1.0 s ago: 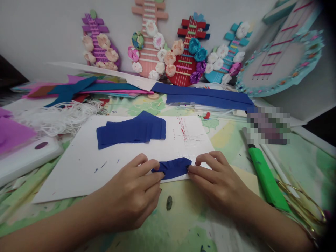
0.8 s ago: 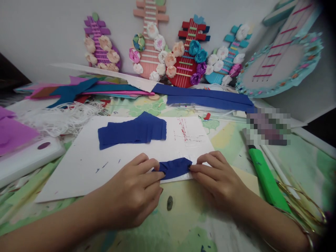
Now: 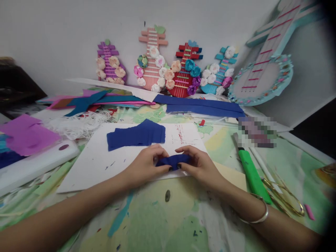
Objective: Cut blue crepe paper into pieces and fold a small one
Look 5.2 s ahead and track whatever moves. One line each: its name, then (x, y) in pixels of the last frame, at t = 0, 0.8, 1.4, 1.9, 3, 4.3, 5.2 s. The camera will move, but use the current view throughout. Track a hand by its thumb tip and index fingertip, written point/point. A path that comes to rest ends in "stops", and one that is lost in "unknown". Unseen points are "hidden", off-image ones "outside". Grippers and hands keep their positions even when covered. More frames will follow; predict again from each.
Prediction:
left hand: (170, 166)/(169, 163) (169, 161)/(172, 157) (168, 163)/(171, 160) (169, 155)/(170, 158) (175, 167)/(173, 162) (169, 165)/(171, 163) (172, 162)/(172, 165)
right hand: (180, 165)/(175, 153) (183, 162)/(181, 159) (187, 161)/(186, 160) (187, 162)/(184, 161) (179, 164)/(177, 161) (183, 162)/(182, 159) (184, 158)/(181, 155)

